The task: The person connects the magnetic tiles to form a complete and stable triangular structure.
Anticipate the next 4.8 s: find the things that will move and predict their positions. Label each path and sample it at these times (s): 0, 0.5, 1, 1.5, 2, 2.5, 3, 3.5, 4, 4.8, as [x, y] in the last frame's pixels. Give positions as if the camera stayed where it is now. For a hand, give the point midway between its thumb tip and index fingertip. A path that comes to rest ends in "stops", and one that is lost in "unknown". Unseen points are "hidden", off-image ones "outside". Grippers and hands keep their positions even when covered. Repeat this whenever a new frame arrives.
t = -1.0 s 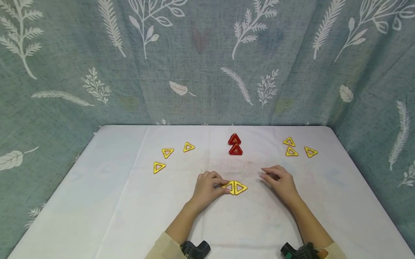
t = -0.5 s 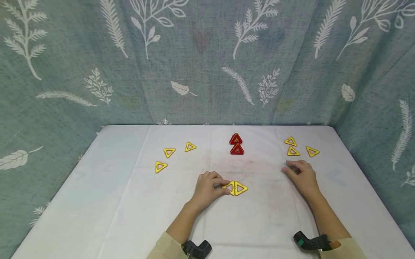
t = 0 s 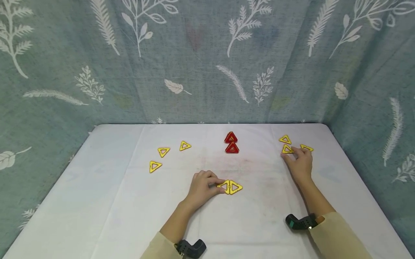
yellow and red triangular magnetic tile: [287, 150] [286, 151] [276, 157] [271, 161] [262, 167] [251, 176] [244, 181] stops
right hand: [280, 151] [278, 151] [269, 157] [263, 162] [254, 168] [243, 177] [236, 181] [235, 183] [234, 183] [253, 172]

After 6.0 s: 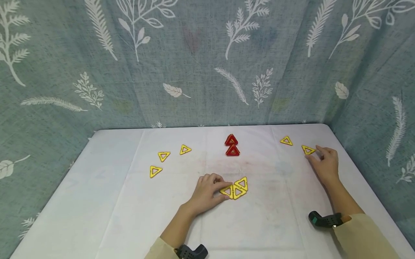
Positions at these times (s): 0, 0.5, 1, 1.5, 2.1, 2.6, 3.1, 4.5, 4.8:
yellow and red triangular magnetic tile: [308, 150] [308, 149] [308, 150] [306, 153] [296, 159] [286, 165] [276, 172] [251, 190] [249, 191]
right hand: [305, 150] [305, 150] [299, 150] [297, 154] [286, 160] [277, 165] [265, 172] [240, 193] [239, 193]

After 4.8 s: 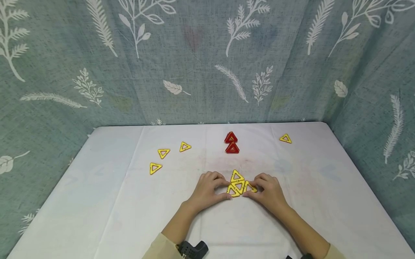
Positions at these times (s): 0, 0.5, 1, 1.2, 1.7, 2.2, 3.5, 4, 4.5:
yellow and red triangular magnetic tile: [233, 191] [230, 196] [230, 203] [229, 203] [228, 202] [230, 201] stops
yellow and red triangular magnetic tile: [239, 186] [237, 190] [236, 194] [234, 193] stops
yellow and red triangular magnetic tile: [237, 177] [234, 180] [230, 186] [228, 185] [227, 184] [226, 183] [230, 186] stops
yellow and red triangular magnetic tile: [249, 188] [248, 190] [245, 194] [244, 192] [243, 190] [241, 187] [235, 185] stops
left hand: [223, 190] [220, 185] [221, 184] [219, 183] [218, 183] [218, 184] [222, 186] stops
right hand: [239, 190] [237, 192] [236, 194] [237, 193] [238, 193] [235, 191] [229, 191] [229, 190] [226, 195]

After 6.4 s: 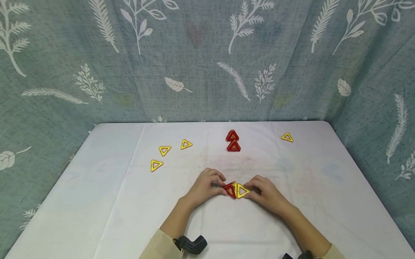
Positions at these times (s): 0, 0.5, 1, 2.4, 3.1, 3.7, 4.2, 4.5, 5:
yellow and red triangular magnetic tile: [241, 191] [242, 190] [241, 188] [235, 182] [235, 176] [235, 166] [235, 160] stops
yellow and red triangular magnetic tile: [230, 190] [231, 190] [231, 189] [230, 181] [232, 174] [233, 164] [232, 158] stops
yellow and red triangular magnetic tile: [233, 185] [233, 184] [233, 184] [234, 179] [236, 173] [237, 164] [236, 157] stops
left hand: [218, 190] [219, 190] [220, 189] [221, 186] [223, 179] [222, 168] [222, 162] [223, 159] [216, 160]
right hand: [236, 191] [239, 190] [235, 189] [231, 187] [232, 180] [230, 167] [229, 161] [229, 157] [236, 157]

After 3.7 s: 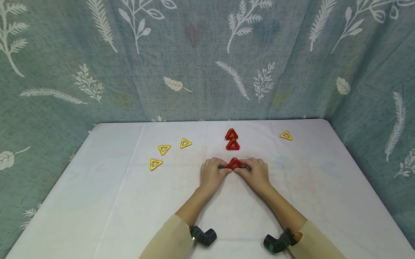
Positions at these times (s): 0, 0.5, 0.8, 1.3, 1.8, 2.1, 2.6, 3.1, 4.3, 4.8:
yellow and red triangular magnetic tile: [235, 165] [234, 158] stops
yellow and red triangular magnetic tile: [232, 163] [232, 157] stops
yellow and red triangular magnetic tile: [236, 163] [236, 156] stops
yellow triangular magnetic tile: [287, 135] [287, 135] [287, 135] [287, 135] [287, 135] [287, 135] [287, 135] [286, 136] [284, 140] [281, 147]
yellow triangular magnetic tile: [155, 164] [155, 164] [155, 164] [155, 164] [155, 164] [155, 164] [155, 164] [155, 164] [161, 162] [164, 163]
left hand: [222, 167] [222, 161] [222, 158] [216, 159] [196, 162] [184, 164] [157, 172] [143, 163] [154, 162] [156, 163]
right hand: [229, 166] [228, 160] [228, 156] [235, 156] [253, 151] [265, 147] [275, 140] [277, 135] [274, 139] [269, 146]

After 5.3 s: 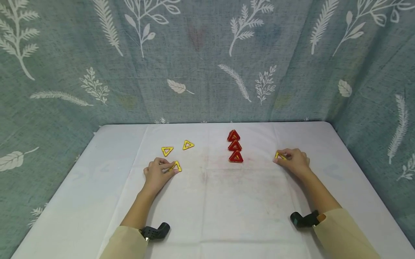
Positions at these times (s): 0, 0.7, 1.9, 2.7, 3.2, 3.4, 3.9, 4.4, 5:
yellow triangular magnetic tile: [280, 156] [276, 165] [260, 179] [247, 189] stops
yellow triangular magnetic tile: [176, 166] [193, 170] [220, 183] [234, 190] stops
left hand: [168, 166] [187, 169] [214, 182] [229, 188] [230, 188] [230, 189] [226, 185] [208, 175] [179, 163]
right hand: [269, 155] [264, 164] [248, 179] [234, 189] stops

